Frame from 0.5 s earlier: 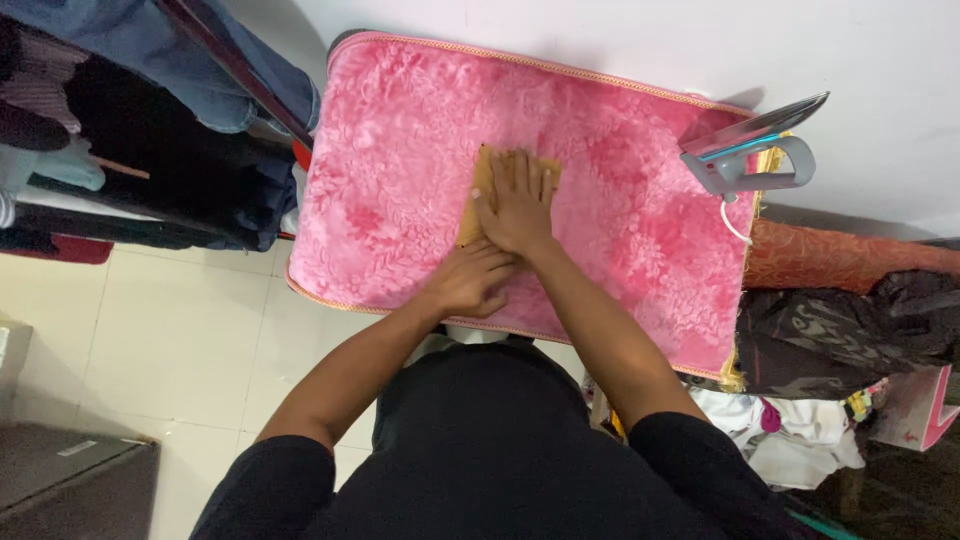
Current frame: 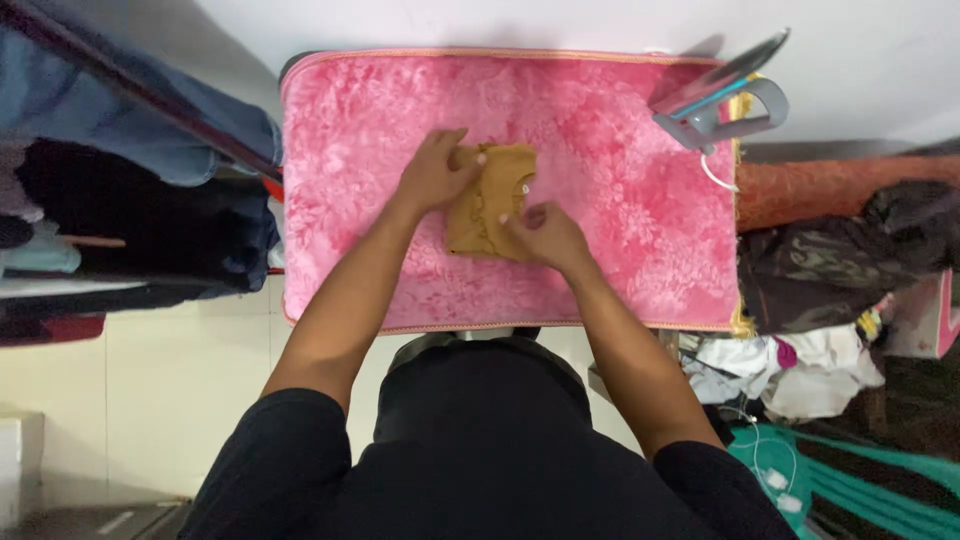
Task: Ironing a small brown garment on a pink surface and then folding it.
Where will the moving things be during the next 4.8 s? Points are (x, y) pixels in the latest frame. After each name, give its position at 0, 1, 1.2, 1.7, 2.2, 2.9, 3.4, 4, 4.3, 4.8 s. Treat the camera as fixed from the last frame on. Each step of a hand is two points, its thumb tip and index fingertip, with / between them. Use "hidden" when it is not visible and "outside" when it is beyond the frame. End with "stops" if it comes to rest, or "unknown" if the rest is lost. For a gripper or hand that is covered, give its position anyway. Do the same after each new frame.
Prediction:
small brown garment: (490, 199) (508, 190) (517, 190) (514, 185) (519, 182) (521, 183) (529, 181) (531, 208) (521, 229) (503, 257)
left hand: (478, 156)/(460, 122) (473, 195)/(448, 192) (484, 182)/(467, 183) (475, 172)/(462, 176) (517, 184)/(503, 154) (537, 189)/(504, 150) (513, 180)/(468, 152) (497, 195)/(493, 200) (476, 211)/(477, 221) (365, 296)/(390, 302)
right hand: (507, 216)/(540, 204) (545, 160)/(559, 159) (552, 162)/(563, 169) (554, 157)/(565, 143) (529, 184)/(534, 148) (518, 187)/(517, 152) (570, 158)/(587, 143) (555, 167)/(543, 170) (548, 185)/(534, 189) (540, 240)/(515, 238)

